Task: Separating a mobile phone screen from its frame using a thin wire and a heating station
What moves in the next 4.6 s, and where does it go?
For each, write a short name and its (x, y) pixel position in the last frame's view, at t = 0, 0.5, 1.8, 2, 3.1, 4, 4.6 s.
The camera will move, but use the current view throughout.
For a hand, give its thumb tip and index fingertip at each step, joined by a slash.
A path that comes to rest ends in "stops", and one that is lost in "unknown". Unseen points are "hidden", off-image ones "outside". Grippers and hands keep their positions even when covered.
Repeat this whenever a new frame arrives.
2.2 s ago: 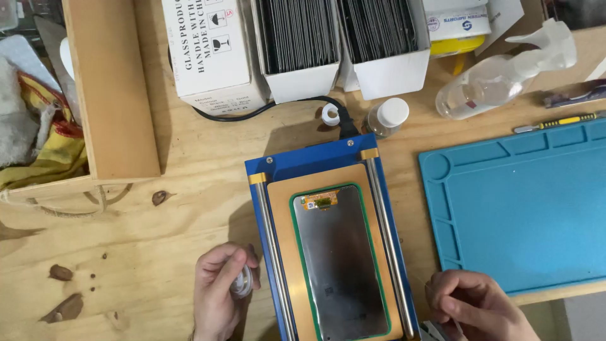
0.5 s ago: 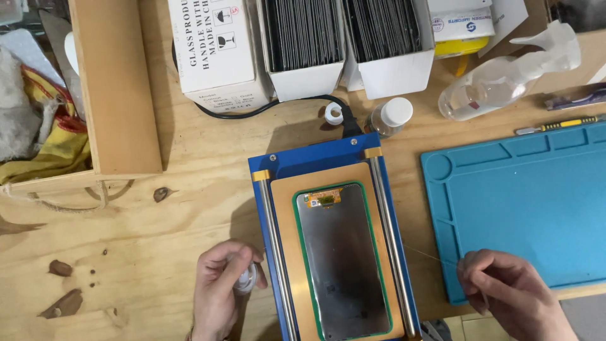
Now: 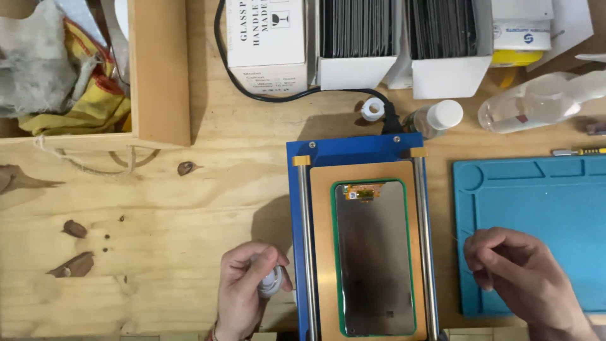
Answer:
small white wire spool: (269, 278) (262, 293) (237, 318) (233, 322) (211, 271) (251, 270) (263, 265)
thin cutting wire: hidden hidden hidden hidden (420, 236) (431, 257) (438, 272)
left hand: (273, 251)/(280, 262) (264, 264)/(275, 275) (240, 289)/(250, 301) (235, 292)/(247, 303) (191, 258)/(210, 253) (241, 256)/(242, 246) (257, 249)/(261, 245)
right hand: (481, 250)/(477, 258) (471, 234)/(467, 243) (457, 226)/(451, 228) (454, 226)/(449, 228) (437, 242)/(435, 247) (459, 269)/(456, 279) (456, 288)/(451, 296)

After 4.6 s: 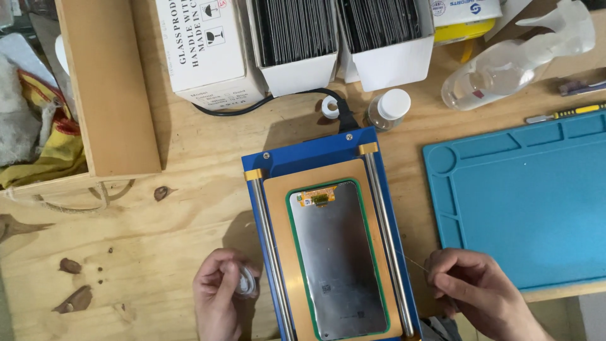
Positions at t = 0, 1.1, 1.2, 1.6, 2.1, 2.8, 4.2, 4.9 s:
small white wire spool: (242, 279) (251, 276) (253, 277) (251, 282) (247, 298) (244, 319) outside (221, 339)
thin cutting wire: (416, 264) (422, 271) (423, 272) (427, 258) hidden hidden hidden hidden
left hand: (233, 265)/(240, 259) (250, 255)/(258, 259) (251, 255)/(260, 260) (248, 255)/(252, 265) (252, 274)/(255, 288) (248, 297)/(250, 307) (235, 316)/(241, 327) (213, 316)/(225, 323)
right hand: (437, 277)/(435, 286) (450, 291)/(447, 299) (454, 290)/(451, 298) (465, 272)/(465, 283) (466, 236)/(463, 248) (449, 228)/(448, 234) (429, 221)/(426, 225) (408, 232)/(412, 242)

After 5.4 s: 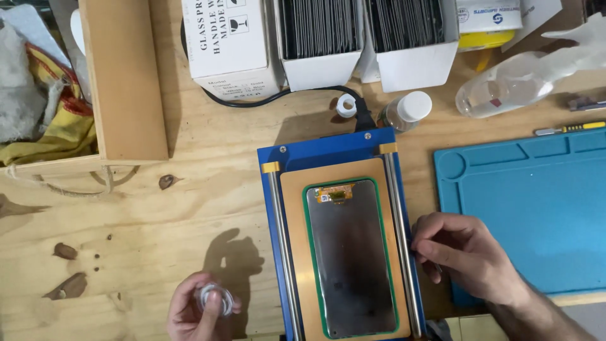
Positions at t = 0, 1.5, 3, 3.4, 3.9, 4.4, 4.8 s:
small white wire spool: (216, 299) (251, 277) (253, 289) (255, 305) (257, 321) (258, 333) outside
left hand: (217, 294)/(209, 277) (249, 265)/(253, 261) (255, 266)/(267, 278) (262, 278)/(272, 295) (265, 293)/(273, 306) (263, 302)/(271, 316) (254, 310)/(267, 324)
right hand: (422, 246)/(420, 251) (446, 271)/(444, 278) (462, 267)/(463, 279) (464, 253)/(462, 262) (460, 245)/(458, 256) (450, 242)/(447, 246) (444, 235)/(438, 239)

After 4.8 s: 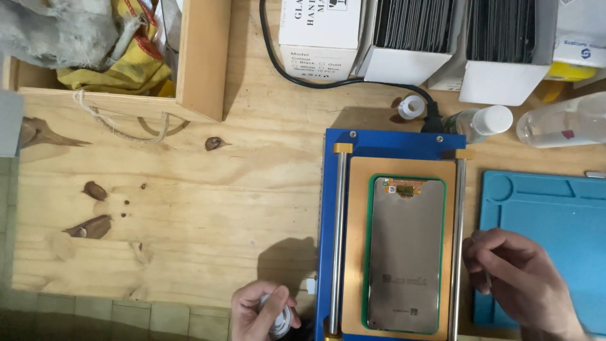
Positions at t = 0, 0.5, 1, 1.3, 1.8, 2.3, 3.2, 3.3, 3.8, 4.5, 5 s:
small white wire spool: (277, 317) (270, 321) (264, 324) (242, 299) (249, 253) (266, 244) (287, 245) (287, 241) (296, 252) (292, 262) (279, 277)
thin cutting wire: hidden hidden hidden hidden (455, 250) (461, 261) (468, 270) (470, 272) (467, 276) hidden hidden
left hand: (285, 287)/(294, 305) (278, 294)/(285, 309) (268, 298)/(273, 309) (233, 275)/(245, 282) (253, 243)/(242, 238) (268, 239)/(261, 227) (298, 242)/(298, 229) (299, 240)/(296, 224) (303, 235)/(307, 242) (303, 242)/(308, 250) (291, 257)/(296, 263)
right hand: (483, 253)/(478, 256) (478, 251)/(473, 254) (469, 250)/(471, 258) (464, 251)/(464, 260) (468, 256)/(467, 259) (477, 268)/(473, 274) (482, 286)/(479, 293) (485, 288)/(482, 296) (481, 294)/(477, 303) (502, 268)/(499, 275) (505, 254)/(501, 263)

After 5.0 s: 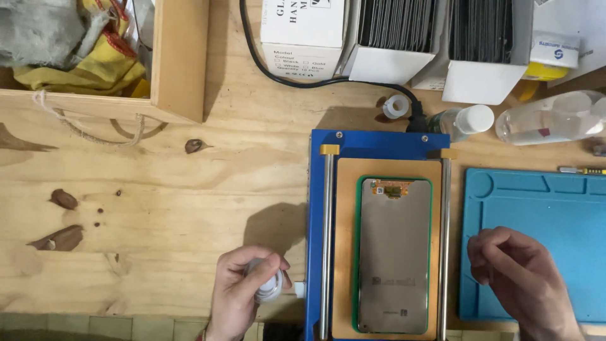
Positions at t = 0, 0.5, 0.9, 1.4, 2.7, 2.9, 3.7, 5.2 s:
small white wire spool: (266, 281) (257, 295) (248, 307) (240, 316) (249, 274) (251, 271) (271, 266) (280, 267)
thin cutting wire: hidden hidden hidden hidden (439, 250) (441, 253) (451, 262) hidden
left hand: (277, 260)/(283, 266) (265, 272)/(271, 278) (255, 283)/(261, 282) (245, 293)/(256, 296) (239, 261)/(233, 260) (243, 259)/(245, 250) (268, 249)/(274, 247) (287, 243)/(294, 253)
right hand: (487, 247)/(484, 257) (481, 242)/(477, 249) (469, 239)/(468, 250) (458, 239)/(454, 248) (460, 258)/(455, 264) (464, 260)/(459, 267) (464, 271)/(461, 278) (478, 268)/(474, 276)

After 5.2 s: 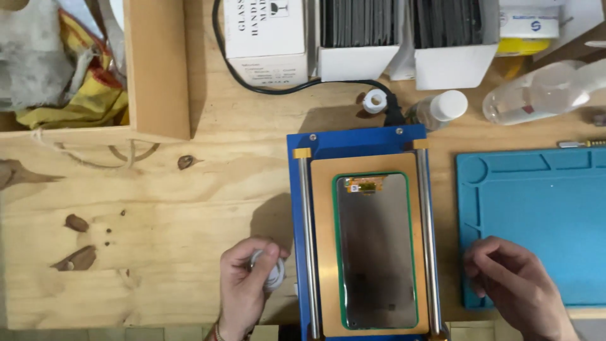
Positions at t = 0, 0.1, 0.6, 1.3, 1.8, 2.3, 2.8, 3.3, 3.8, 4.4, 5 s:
small white wire spool: (270, 270) (268, 273) (263, 290) (254, 300) (251, 311) (245, 316) (242, 314) (224, 275) (243, 259) (261, 259) (262, 264)
thin cutting wire: hidden hidden hidden hidden hidden hidden hidden hidden (426, 246) (437, 254) (439, 256)
left hand: (275, 246)/(284, 255) (274, 248)/(283, 258) (269, 262)/(281, 277) (260, 276)/(269, 285) (254, 283)/(264, 293) (247, 293)/(256, 298) (242, 291)/(251, 296) (218, 271)/(216, 257) (233, 257)/(228, 243) (265, 256)/(262, 236) (262, 244)/(266, 244)
right hand: (479, 255)/(475, 264) (480, 249)/(477, 260) (475, 239)/(468, 246) (463, 235)/(461, 243) (460, 232)/(457, 238) (450, 231)/(447, 239) (443, 233)/(439, 238) (439, 241)/(437, 249) (447, 252)/(443, 260) (452, 261)/(449, 268) (459, 265)/(456, 276)

